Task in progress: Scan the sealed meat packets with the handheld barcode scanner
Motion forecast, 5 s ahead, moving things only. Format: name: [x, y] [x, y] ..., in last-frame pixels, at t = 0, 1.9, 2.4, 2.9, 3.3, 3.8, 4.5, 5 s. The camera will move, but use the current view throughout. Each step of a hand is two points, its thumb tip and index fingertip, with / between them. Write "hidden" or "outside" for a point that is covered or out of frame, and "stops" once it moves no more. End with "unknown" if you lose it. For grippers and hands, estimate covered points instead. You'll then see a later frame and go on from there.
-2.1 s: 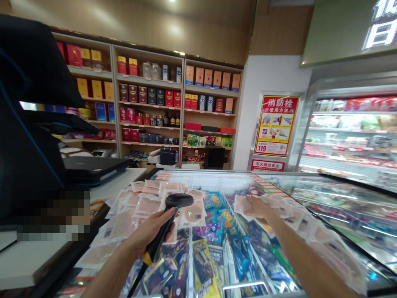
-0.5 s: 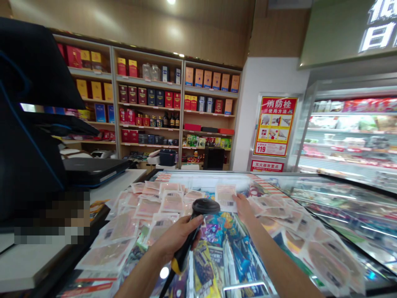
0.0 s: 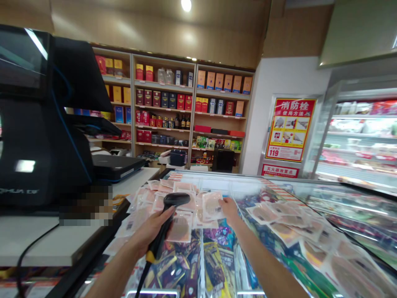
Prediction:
black and yellow barcode scanner: [166, 219] [202, 225] [211, 230] [204, 223] [170, 212] [155, 214] [195, 211] [205, 215]
sealed sliced meat packet: [261, 214] [254, 206] [250, 202] [248, 201] [223, 202] [201, 208] hidden hidden
left hand: [175, 207]/[175, 218] [209, 214]/[208, 226] [219, 221]/[218, 233] [212, 213]/[210, 225] [177, 199]/[178, 208] [163, 202]/[163, 212] [203, 200]/[203, 211] [214, 206]/[212, 218]
right hand: [220, 201]/[218, 202] [261, 193]/[259, 194] [256, 191]/[254, 190] [253, 190]/[251, 189] [229, 190]/[227, 189] [203, 203]/[198, 200] [283, 205]/[288, 206] [289, 207]/[293, 208]

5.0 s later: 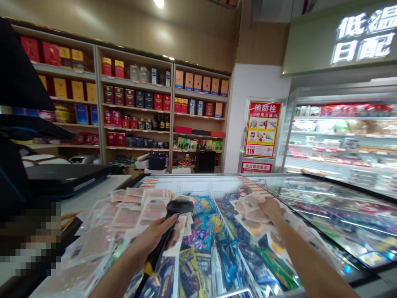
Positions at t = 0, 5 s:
black and yellow barcode scanner: [169, 226] [151, 228]
left hand: [179, 215]/[178, 228] [160, 213]/[163, 225]

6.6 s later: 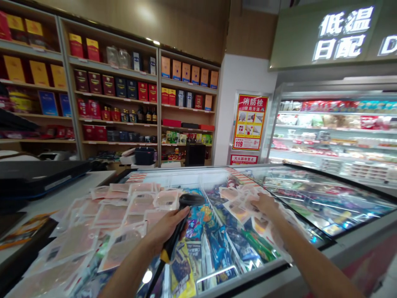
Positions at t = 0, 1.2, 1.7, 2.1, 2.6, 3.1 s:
black and yellow barcode scanner: [181, 220] [193, 225] [175, 224] [171, 222] [116, 218] [105, 220]
sealed sliced meat packet: [253, 202] [233, 212] [204, 194] [207, 195] [187, 192] [160, 201]
left hand: [190, 206]/[190, 219] [200, 212]/[200, 225] [181, 212]/[182, 224] [179, 210]/[180, 222] [126, 205]/[129, 215] [121, 207]/[118, 218]
right hand: [254, 201]/[257, 197] [234, 209]/[236, 207] [213, 187]/[212, 190] [216, 188]/[216, 192] [202, 186]/[203, 189] [177, 193]/[177, 198]

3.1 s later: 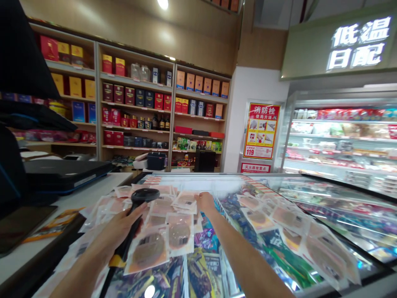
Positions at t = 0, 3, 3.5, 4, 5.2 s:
black and yellow barcode scanner: [135, 217] [160, 216] [163, 220] [172, 222] [188, 225]
sealed sliced meat packet: hidden [222, 205] [207, 204] [191, 204] hidden
left hand: [150, 204]/[146, 217] [170, 202]/[170, 212] [172, 204]/[173, 216] [180, 208]/[180, 219] [194, 209]/[195, 222]
right hand: [196, 196]/[197, 202] [228, 198]/[225, 198] unknown

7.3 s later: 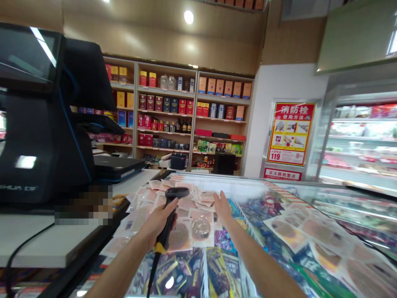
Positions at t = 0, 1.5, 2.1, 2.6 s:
black and yellow barcode scanner: [170, 213] [216, 218] [220, 220] [219, 219]
sealed sliced meat packet: [284, 230] hidden [259, 207] [259, 207]
left hand: [179, 199]/[179, 210] [224, 206]/[223, 218] [228, 208]/[227, 220] [226, 208]/[226, 221]

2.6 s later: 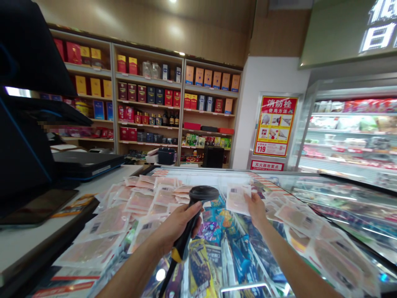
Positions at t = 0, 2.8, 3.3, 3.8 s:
black and yellow barcode scanner: [193, 215] [177, 211] [169, 213] [174, 216]
sealed sliced meat packet: hidden hidden [242, 195] [219, 218]
left hand: [201, 202]/[202, 216] [186, 197]/[186, 208] [177, 199]/[177, 210] [182, 203]/[182, 216]

